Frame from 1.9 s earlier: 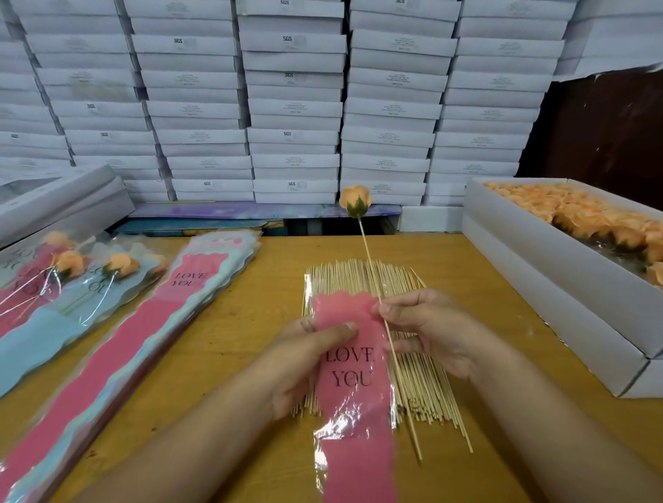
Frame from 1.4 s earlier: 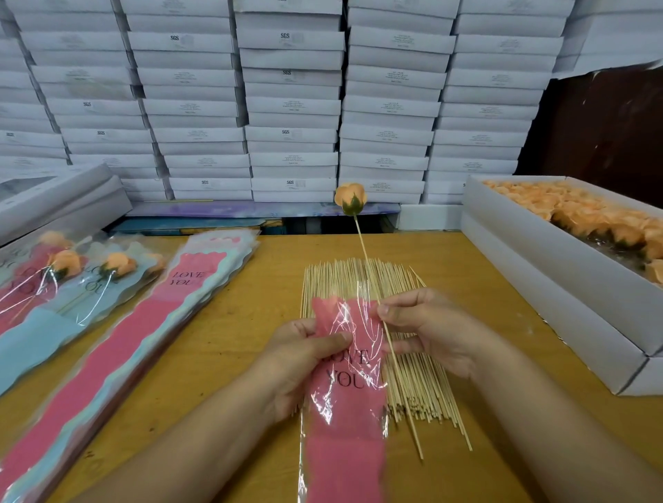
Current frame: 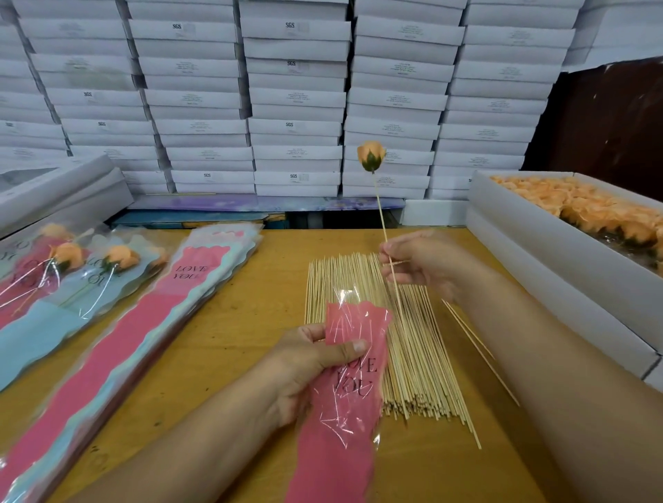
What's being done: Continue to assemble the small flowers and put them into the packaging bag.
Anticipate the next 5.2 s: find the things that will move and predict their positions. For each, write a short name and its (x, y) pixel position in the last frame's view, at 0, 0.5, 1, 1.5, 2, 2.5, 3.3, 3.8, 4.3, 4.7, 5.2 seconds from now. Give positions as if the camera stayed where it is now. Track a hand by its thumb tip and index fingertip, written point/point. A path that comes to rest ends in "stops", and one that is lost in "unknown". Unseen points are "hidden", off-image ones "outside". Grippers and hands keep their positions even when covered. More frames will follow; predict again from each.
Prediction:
orange rose on a stick: (372, 158) (380, 99) (343, 134) (358, 152) (381, 158) (364, 189) (372, 225) (367, 245) (365, 264) (351, 291) (347, 302)
pink LOVE YOU packaging sleeve: (342, 420) (344, 421) (343, 417) (346, 411) (352, 413) (348, 407) stops
left hand: (371, 361)/(357, 339) (377, 375)/(368, 352) (370, 360)/(364, 344) (370, 346)/(363, 336) (376, 360)/(367, 346) (369, 340)/(363, 333) (375, 346)/(369, 337) (373, 349)/(369, 335) (373, 348)/(368, 335) (362, 338)/(363, 329) (355, 320)/(350, 323)
right hand: (384, 251)/(380, 254) (375, 193)/(371, 194) (346, 233)/(345, 236) (351, 253)/(352, 254) (370, 221)/(371, 225) (352, 268)/(352, 270) (363, 251)/(363, 253) (371, 237)/(367, 238) (377, 230)/(360, 245) (360, 247)/(346, 273) (344, 257)/(339, 280)

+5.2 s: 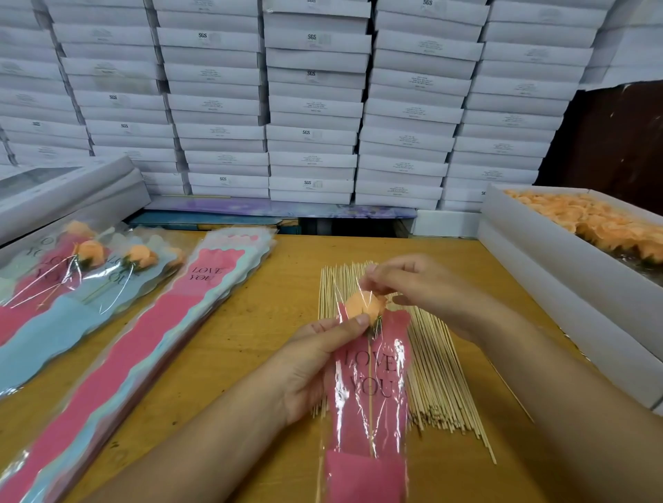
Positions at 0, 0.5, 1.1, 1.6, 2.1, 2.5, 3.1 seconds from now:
orange rose on a stick: (366, 310) (370, 325) (366, 334) (357, 318) (370, 298) (391, 284) (387, 281)
pink LOVE YOU packaging sleeve: (367, 415) (354, 418) (348, 420) (351, 412) (361, 397) (371, 388) (371, 384)
left hand: (374, 328)/(369, 332) (372, 325)/(373, 334) (373, 331)/(364, 323) (362, 307)/(357, 310) (367, 315)/(363, 307) (391, 364)/(394, 354) (389, 360)/(391, 353)
right hand: (363, 266)/(357, 288) (362, 255)/(353, 264) (352, 271)/(345, 270) (371, 297)/(369, 298) (363, 310)/(358, 303) (382, 289)/(378, 288) (378, 319)/(375, 302)

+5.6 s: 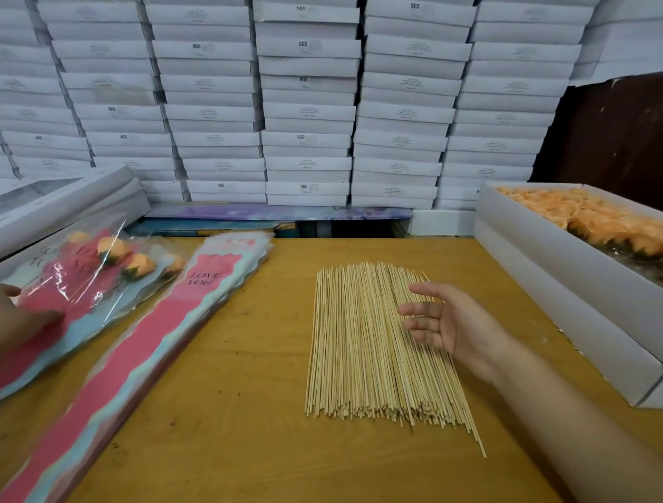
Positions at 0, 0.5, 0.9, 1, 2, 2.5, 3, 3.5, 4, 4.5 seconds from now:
right hand: (415, 283)/(404, 285) (414, 285)/(404, 286) (409, 288)/(403, 289) (409, 290)/(402, 289) (595, 227)/(597, 229) unknown

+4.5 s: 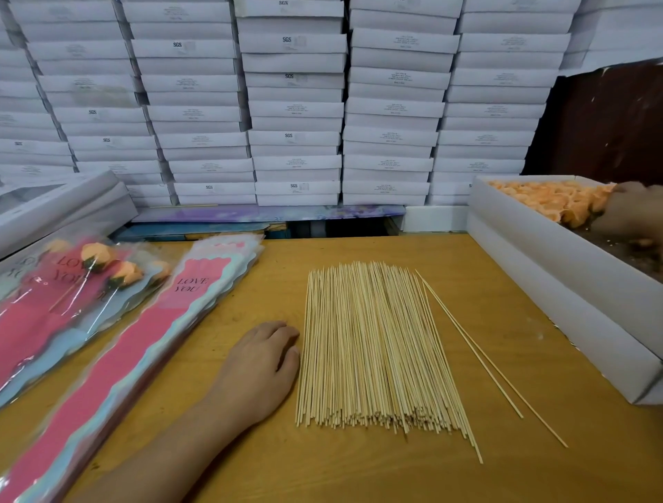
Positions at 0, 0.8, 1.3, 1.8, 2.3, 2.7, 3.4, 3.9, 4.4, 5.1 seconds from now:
orange rose head: (604, 196) (348, 309) (300, 329) (286, 323) (291, 323) (290, 322) (265, 275) (259, 269) stops
bamboo stick: hidden hidden hidden hidden hidden hidden (391, 330) (402, 349) stops
left hand: (296, 340)/(299, 321) (304, 337)/(303, 308) (319, 357)/(308, 306) (305, 349)/(306, 326) (308, 346)/(312, 326) (307, 341)/(311, 324) (276, 277)/(286, 279) (273, 266)/(279, 268) stops
right hand: (550, 227)/(583, 202) (369, 364)/(351, 292) (325, 385)/(306, 314) (410, 319)/(408, 318) (388, 330)/(410, 347) (395, 327)/(416, 339) (387, 338)/(386, 350) (407, 359)/(410, 375) (408, 362)/(405, 375) (406, 365)/(407, 379)

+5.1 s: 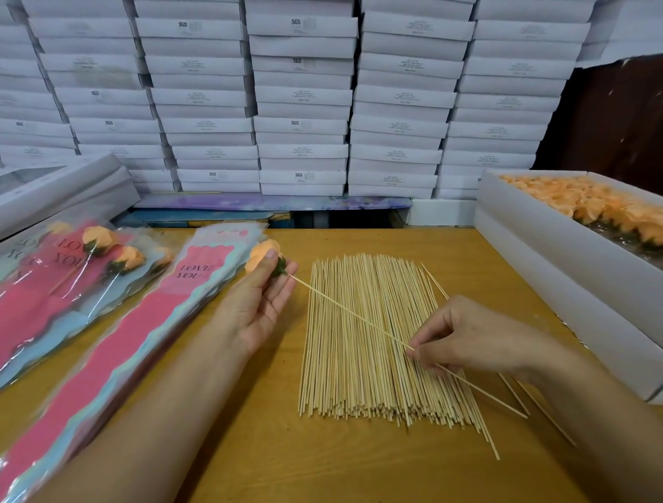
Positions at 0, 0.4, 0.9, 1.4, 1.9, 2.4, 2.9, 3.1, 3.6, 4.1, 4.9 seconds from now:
orange rose head: (265, 258) (268, 258) (267, 259) (269, 259) (259, 261) (260, 265) (263, 265) (263, 264) (265, 264) (266, 263) (282, 251)
bamboo stick: (406, 345) (405, 345) (406, 346) (404, 345) (395, 326) (392, 326) (394, 323) (394, 324) (393, 322) (395, 322) (379, 375)
left hand: (279, 256)/(285, 258) (282, 257)/(288, 259) (281, 257)/(287, 260) (285, 258)/(290, 259) (276, 258)/(279, 258) (277, 264)/(279, 261) (279, 266)/(282, 263) (279, 266)/(281, 261) (281, 265)/(282, 260) (282, 265)/(283, 261) (293, 250)/(301, 258)
right hand: (412, 358)/(412, 371) (413, 357)/(412, 371) (410, 356)/(416, 373) (408, 354)/(407, 366) (390, 332)/(398, 331) (385, 325)/(391, 336) (392, 317)/(392, 327) (394, 316)/(392, 325) (388, 319)/(391, 320) (392, 316)/(392, 324) (372, 388)/(374, 388)

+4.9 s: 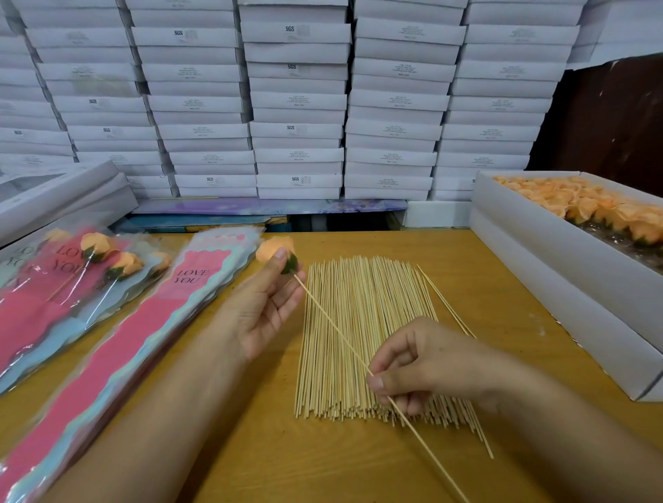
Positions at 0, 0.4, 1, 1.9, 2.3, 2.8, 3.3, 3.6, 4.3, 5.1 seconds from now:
orange rose head: (277, 255) (319, 217) (349, 198) (350, 197) (350, 198) (383, 180) (372, 199) (356, 197) (359, 194) (369, 166)
bamboo stick: (373, 376) (380, 358) (390, 336) (389, 334) (390, 334) (397, 321) (403, 331) (393, 342) (393, 338) (397, 290)
pink LOVE YOU packaging sleeve: (128, 340) (128, 340) (121, 341) (112, 340) (150, 338) (314, 371) (370, 395) (356, 402) (354, 422) (340, 432)
left hand: (288, 254)/(296, 261) (272, 259)/(271, 261) (175, 302)/(145, 310) (127, 286)/(129, 290) (182, 270)/(188, 274) (316, 347)/(318, 333) (362, 432)/(360, 401) (350, 319)/(342, 325) (358, 345)/(364, 339) (369, 369)/(359, 348)
right hand: (366, 389)/(368, 389) (369, 364)/(366, 364) (381, 339)/(375, 340) (382, 339)/(376, 339) (384, 339)/(377, 338) (390, 322)/(383, 314) (387, 322)/(385, 321) (379, 334)/(377, 338) (379, 332)/(378, 334) (390, 287)/(386, 286)

